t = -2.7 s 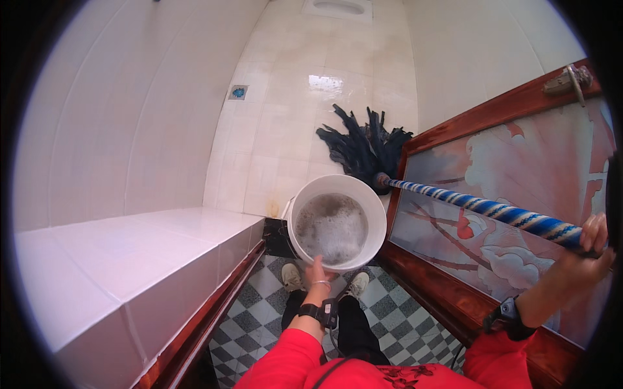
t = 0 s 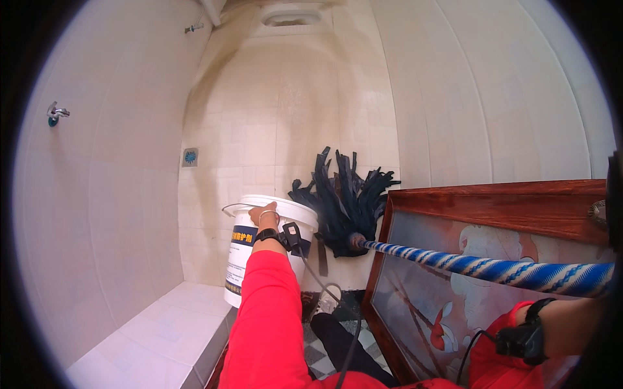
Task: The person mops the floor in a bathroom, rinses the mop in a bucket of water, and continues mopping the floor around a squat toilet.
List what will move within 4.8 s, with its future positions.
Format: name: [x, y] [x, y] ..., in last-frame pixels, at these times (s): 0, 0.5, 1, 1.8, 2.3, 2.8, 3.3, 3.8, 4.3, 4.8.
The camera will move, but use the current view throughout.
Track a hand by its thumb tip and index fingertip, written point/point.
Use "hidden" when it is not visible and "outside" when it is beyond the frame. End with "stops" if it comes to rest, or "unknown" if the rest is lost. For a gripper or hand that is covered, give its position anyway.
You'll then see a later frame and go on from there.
white plastic bucket: [268, 255] [256, 256] [196, 189] [194, 160] [133, 135] stops
dark rag mop with blue striped handle: hidden [561, 308] [497, 274] [300, 153] [303, 140] [310, 135] [319, 129] [328, 115] [266, 17] [346, 59]
chrome tap lever: [54, 108] [54, 108] [54, 108] [54, 108] [54, 108] [46, 112] [38, 116] hidden hidden hidden
left hand: [275, 202]/[265, 210] [239, 237]/[233, 240] [190, 234]/[197, 234] [185, 197]/[185, 201] [68, 146]/[54, 147] [69, 102]/[67, 113] [47, 127]/[45, 118] [29, 173]/[28, 160] unknown

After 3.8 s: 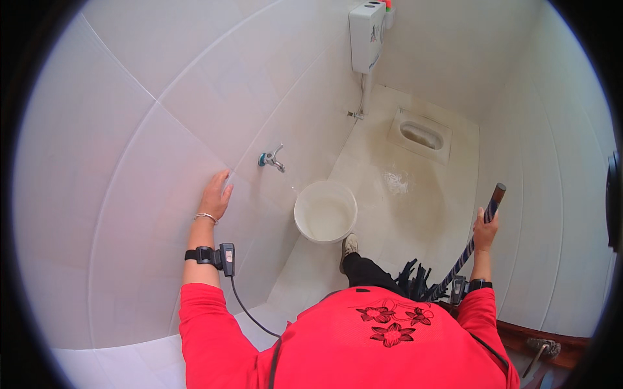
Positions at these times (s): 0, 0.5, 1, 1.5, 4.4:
dark rag mop with blue striped handle: [453, 273] [456, 242] [462, 239] [438, 262] outside
left hand: [228, 185]/[225, 171] [347, 165]/[355, 131] [475, 150]/[484, 135] [418, 120]/[419, 128] unknown
right hand: [482, 207]/[485, 211] [460, 201]/[466, 200] [435, 254]/[439, 252] [417, 234]/[418, 233] outside

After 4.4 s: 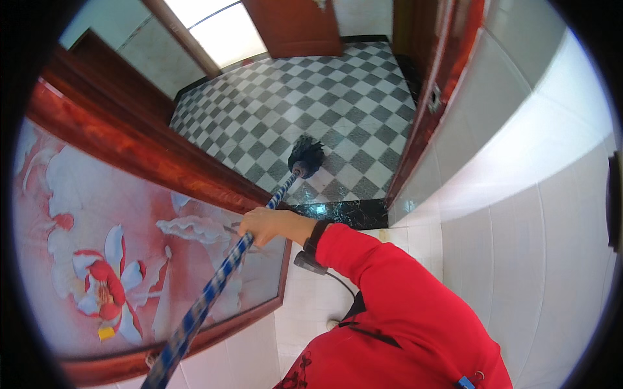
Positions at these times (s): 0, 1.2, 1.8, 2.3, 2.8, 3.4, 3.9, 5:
dark rag mop with blue striped handle: [270, 206] [365, 384] outside [317, 388] [291, 378] outside outside outside
left hand: [136, 376]/[140, 380] [378, 366]/[384, 365] outside outside outside outside outside outside
right hand: [258, 241]/[255, 237] [356, 357]/[361, 356] [358, 383]/[361, 383] [318, 329]/[323, 333] [274, 332]/[277, 330] outside/[353, 385] outside outside

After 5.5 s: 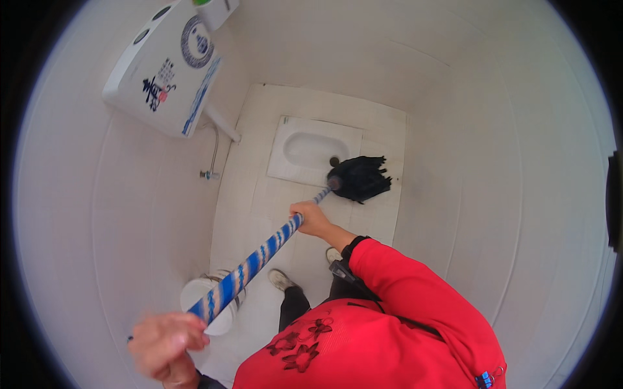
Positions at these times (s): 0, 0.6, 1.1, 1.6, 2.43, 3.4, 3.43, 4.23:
dark rag mop with blue striped handle: [304, 214] [236, 238] [291, 238] [279, 192] [217, 199] [393, 127] [394, 119] [297, 37]
left hand: [183, 344]/[181, 334] [62, 289]/[56, 287] [194, 182]/[211, 172] [124, 176]/[137, 182] unknown
right hand: [294, 221]/[296, 216] [281, 235]/[280, 228] [291, 248]/[297, 242] [282, 219]/[285, 214] [241, 202]/[243, 196] [374, 173]/[377, 177] [376, 166]/[378, 169] [303, 79]/[305, 75]

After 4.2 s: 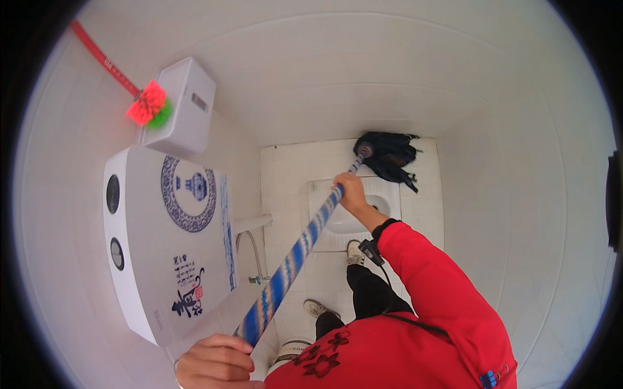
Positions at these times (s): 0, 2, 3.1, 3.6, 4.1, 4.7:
dark rag mop with blue striped handle: [342, 187] [217, 340] [316, 356] outside [330, 379] [386, 334]
right hand: [340, 189]/[343, 186] [244, 297]/[240, 298] [333, 326]/[330, 322] outside [333, 373]/[325, 372] [390, 316]/[385, 314]

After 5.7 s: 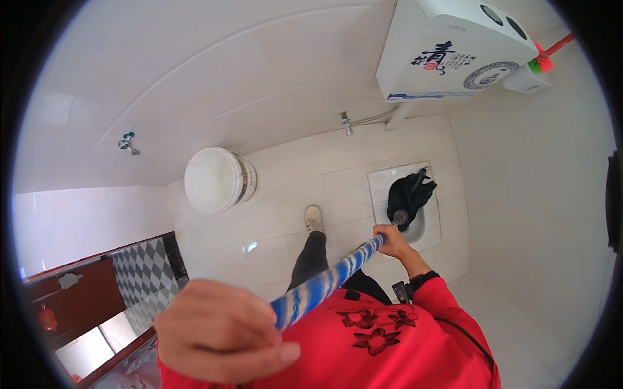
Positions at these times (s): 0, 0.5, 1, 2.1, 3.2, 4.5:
dark rag mop with blue striped handle: [380, 240] [412, 250] [497, 217] [538, 195] [540, 215] [545, 257]
left hand: [264, 386]/[262, 379] outside/[376, 31] unknown
right hand: [372, 245]/[375, 239] [394, 247]/[398, 241] [489, 217]/[492, 215] [562, 186]/[561, 191] [557, 204]/[556, 208] [566, 256]/[564, 262]

